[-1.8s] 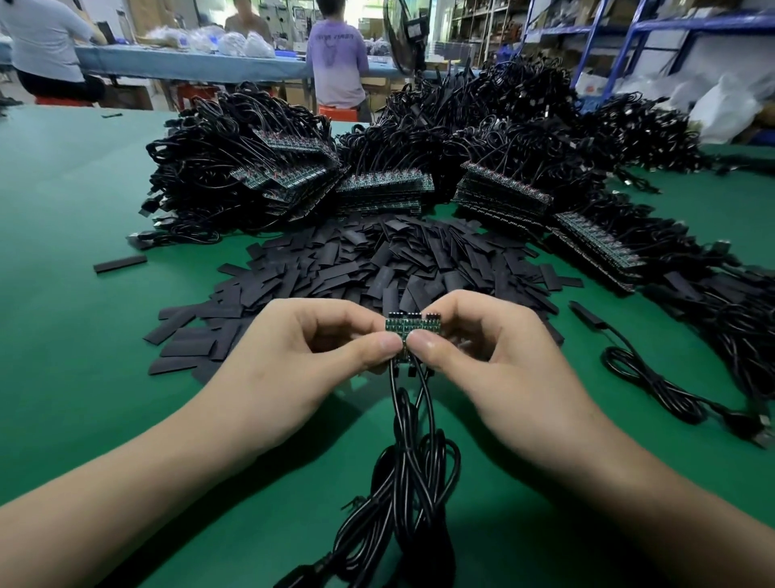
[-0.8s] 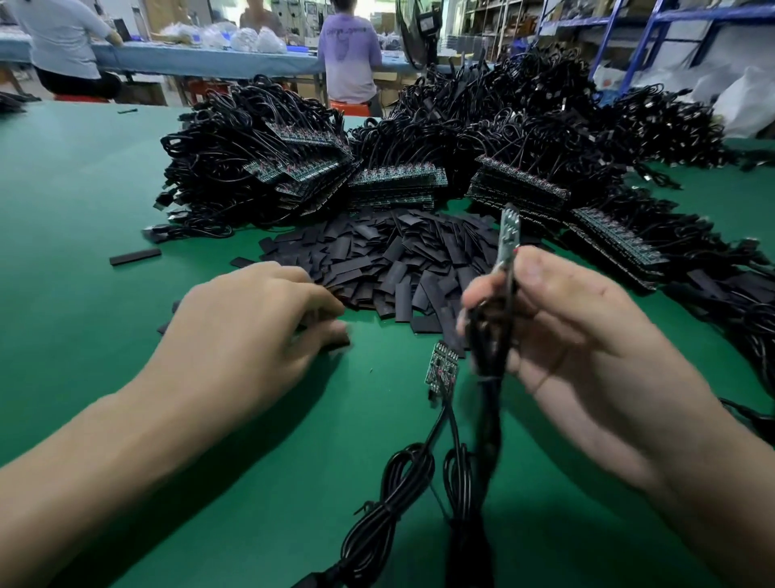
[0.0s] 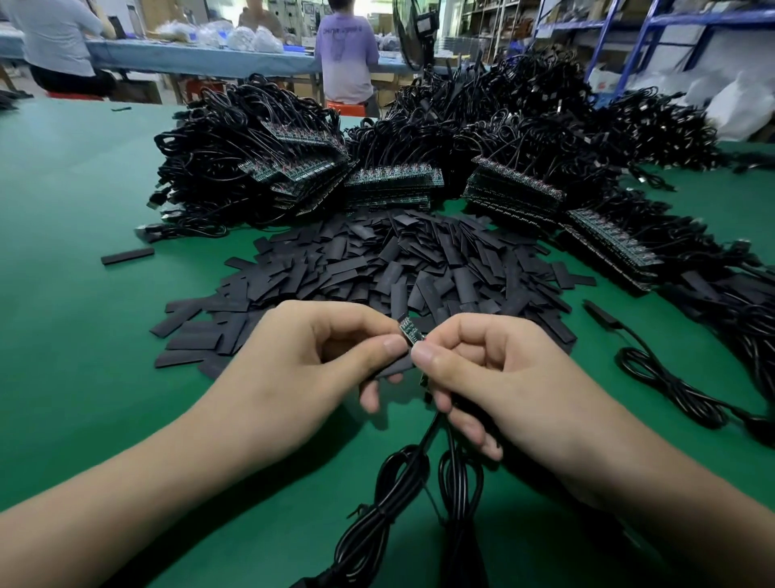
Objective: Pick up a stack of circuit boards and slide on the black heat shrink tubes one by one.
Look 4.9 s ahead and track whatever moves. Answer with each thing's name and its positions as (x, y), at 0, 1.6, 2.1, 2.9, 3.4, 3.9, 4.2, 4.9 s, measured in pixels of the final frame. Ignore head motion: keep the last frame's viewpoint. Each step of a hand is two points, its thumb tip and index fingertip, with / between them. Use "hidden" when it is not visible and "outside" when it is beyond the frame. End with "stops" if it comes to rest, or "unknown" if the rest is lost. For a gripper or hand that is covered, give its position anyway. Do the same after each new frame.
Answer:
small circuit board with black USB cable: (413, 333) (420, 385) (421, 392) (424, 353) (419, 338) (425, 341) (418, 333) (475, 348)
black heat shrink tube: (394, 366) (383, 370) (386, 362) (392, 350) (386, 340) (389, 330) (388, 308) (451, 330)
left hand: (401, 341)/(413, 358) (400, 394)/(402, 376) unknown
right hand: (412, 348)/(420, 375) (416, 397)/(435, 409) (415, 407)/(439, 416) (429, 361)/(440, 366) (428, 357)/(432, 351) (423, 357)/(428, 352) (420, 360)/(421, 344) (462, 327)/(460, 323)

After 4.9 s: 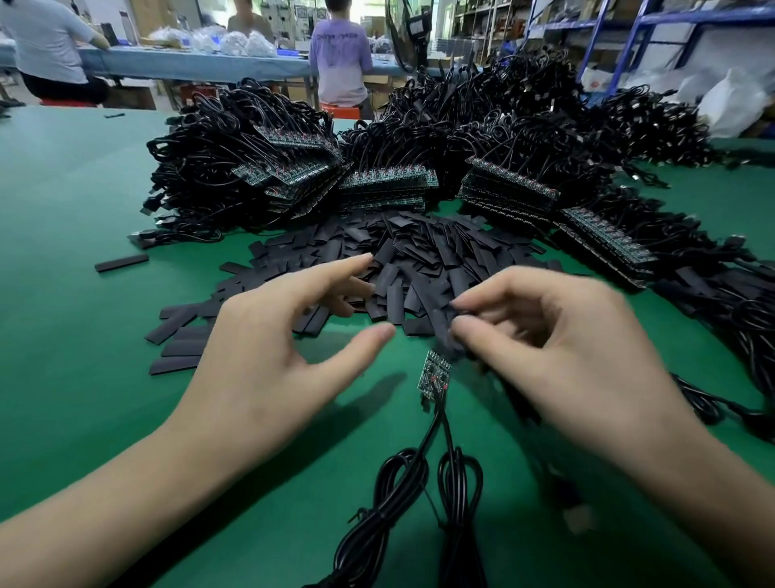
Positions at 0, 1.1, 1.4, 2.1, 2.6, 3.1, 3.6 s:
small circuit board with black USB cable: (470, 349) (595, 317) stops
small circuit board with black USB cable: (442, 376) (419, 367) (418, 368) (584, 227) (506, 321) (414, 368) (430, 341)
small circuit board with black USB cable: (429, 372) (404, 365) (401, 366) (372, 312) (340, 355) stops
black heat shrink tube: (446, 332) (577, 303) stops
black heat shrink tube: hidden hidden hidden hidden hidden (284, 314) (401, 337)
left hand: (389, 332)/(380, 260) (411, 362)/(411, 373) (403, 362)/(413, 374) (387, 314)/(383, 293) (315, 320)/(326, 297) (314, 315)/(314, 294) (383, 339)/(396, 325)
right hand: (457, 329)/(455, 325) (412, 354)/(418, 363) (408, 355)/(414, 365) (620, 203)/(588, 220) (492, 289)/(471, 314) (424, 372)/(420, 365) (420, 352)/(426, 360)

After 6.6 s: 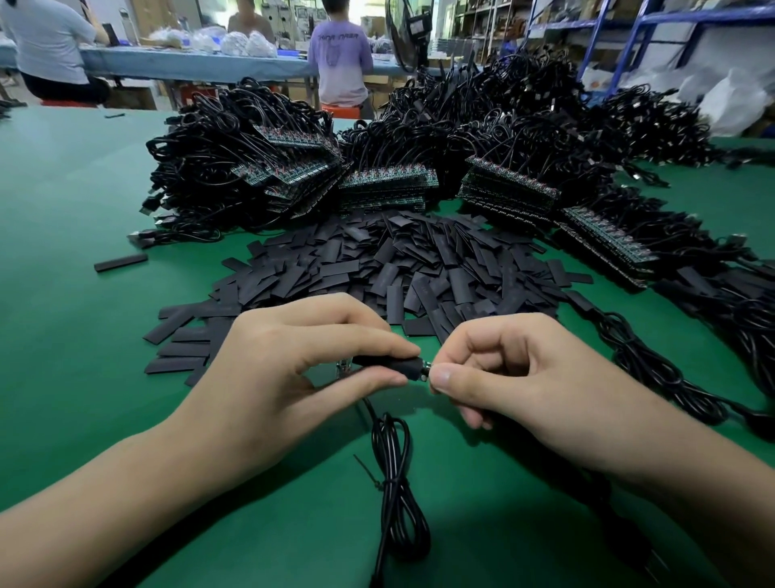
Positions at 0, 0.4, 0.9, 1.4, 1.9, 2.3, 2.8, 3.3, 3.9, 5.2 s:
small circuit board with black USB cable: (425, 370) (422, 370) (423, 377) (422, 358) (491, 304) (630, 320) stops
small circuit board with black USB cable: (346, 369) (346, 369) (346, 369) (346, 369) (346, 369) (338, 377) (376, 342) (449, 296) (428, 316) (418, 348)
black heat shrink tube: (390, 365) (391, 361) (395, 344) (400, 326) (458, 280) (604, 309) (614, 310) stops
black heat shrink tube: hidden hidden hidden hidden hidden hidden hidden (326, 318) (336, 319) (378, 336)
right hand: (429, 371)/(439, 397) (422, 367)/(422, 391) (419, 373)/(421, 399) (426, 355)/(418, 379) (481, 300)/(487, 334) (614, 279)/(632, 283) (395, 369)/(401, 380) (466, 319)/(464, 343) (427, 341)/(437, 370) (423, 345)/(439, 389)

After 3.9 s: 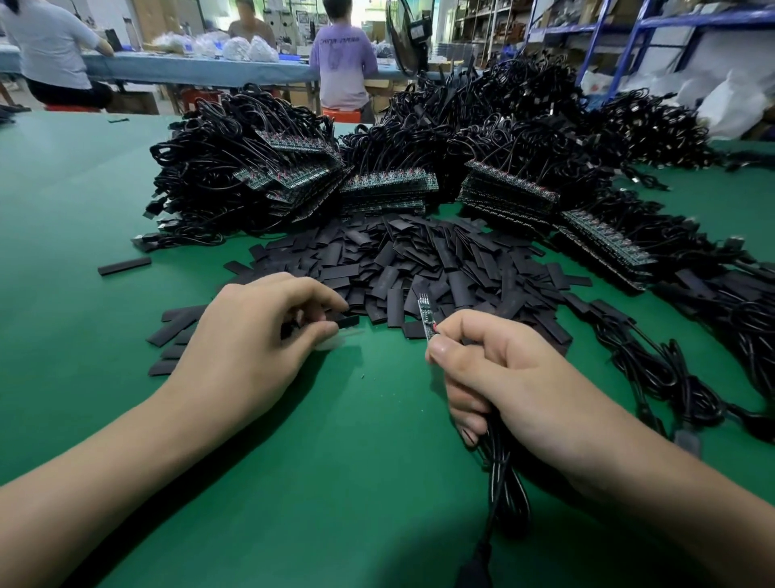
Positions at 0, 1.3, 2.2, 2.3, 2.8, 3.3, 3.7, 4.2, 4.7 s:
small circuit board with black USB cable: (427, 318) (418, 349) (422, 383) (418, 365) (419, 367) (416, 347) (420, 355) (406, 337) (407, 340)
black heat shrink tube: (338, 321) (379, 338) (386, 372) (379, 358) (383, 361) (380, 348) (384, 356) (387, 304) (387, 309)
left hand: (336, 325)/(345, 304) (384, 350)/(388, 327) (413, 378)/(405, 363) (404, 375)/(399, 351) (407, 375)/(412, 353) (401, 364)/(406, 339) (407, 368)/(413, 342) (413, 351)/(383, 268) (399, 353)/(382, 279)
right hand: (427, 343)/(437, 371) (423, 347)/(439, 390) (421, 364)/(427, 401) (425, 358)/(432, 393) (422, 358)/(434, 391) (423, 358)/(431, 358) (422, 359)/(428, 363) (421, 360)/(407, 349) (419, 361)/(408, 349)

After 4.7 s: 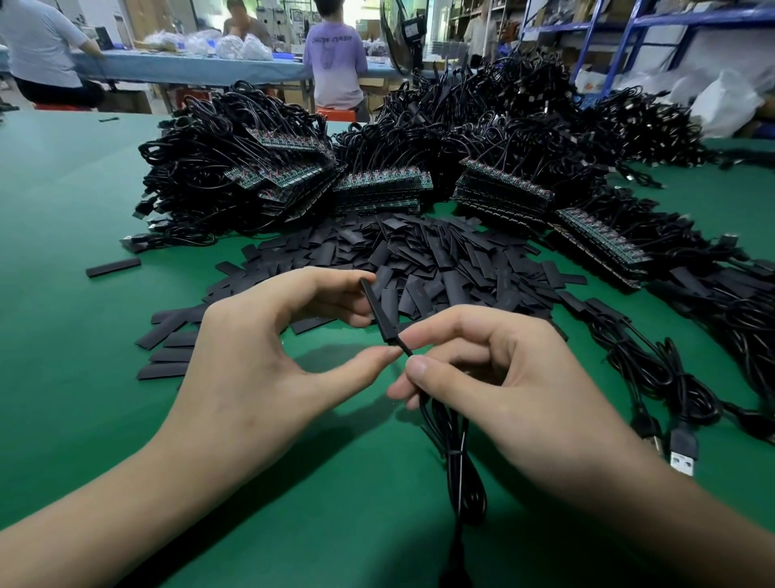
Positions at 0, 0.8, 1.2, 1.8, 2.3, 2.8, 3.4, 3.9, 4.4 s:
small circuit board with black USB cable: (398, 343) (592, 313) hidden hidden hidden hidden hidden hidden hidden
black heat shrink tube: (379, 310) (572, 302) hidden hidden hidden hidden hidden hidden hidden
strip of joined circuit boards with cables: (602, 236) (602, 236) (602, 236) (623, 235) (626, 225) (691, 199) (665, 120) (623, 166) (511, 287)
left hand: (392, 355)/(374, 280) (395, 353)/(382, 283) (483, 347)/(468, 319) (599, 250)/(607, 241) (611, 223)/(618, 223) (684, 208)/(658, 208) (675, 144)/(628, 123) unknown
right hand: (412, 363)/(401, 351) (569, 309)/(590, 309) (666, 332)/(635, 323) (655, 329)/(613, 308) (568, 318)/(582, 303) (589, 308)/(598, 297) (577, 309)/(589, 291) (577, 311)/(589, 289) (570, 316)/(584, 294)

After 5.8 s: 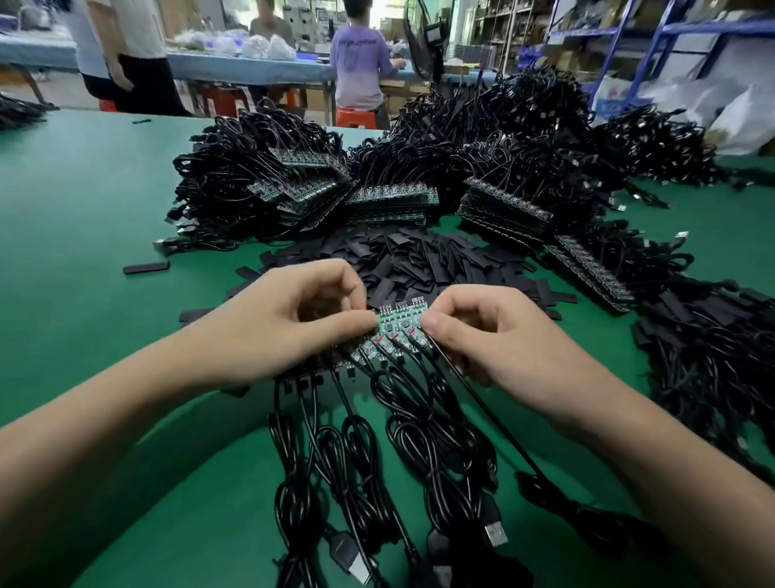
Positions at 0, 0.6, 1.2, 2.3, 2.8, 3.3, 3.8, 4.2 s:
strip of joined circuit boards with cables: (363, 339) (356, 368) (276, 371) hidden hidden (327, 371) stops
small circuit board with black USB cable: (421, 320) (413, 337) (476, 307) (429, 323) (432, 318) (407, 357) (404, 371) (410, 381)
black heat shrink tube: hidden hidden hidden (399, 345) (379, 338) (373, 345) (374, 358) (384, 375)
left hand: (374, 320)/(373, 319) (405, 346)/(404, 358) (346, 353)/(352, 353) (403, 350)/(410, 333) (394, 356)/(396, 326) (388, 361)/(391, 335) (388, 371)/(395, 348) (402, 387)/(410, 361)
right hand: (418, 319)/(435, 350) (406, 322)/(419, 364) (480, 282)/(482, 332) (426, 336)/(426, 361) (440, 321)/(422, 355) (412, 359)/(424, 398) (413, 371)/(427, 406) (405, 377)/(413, 415)

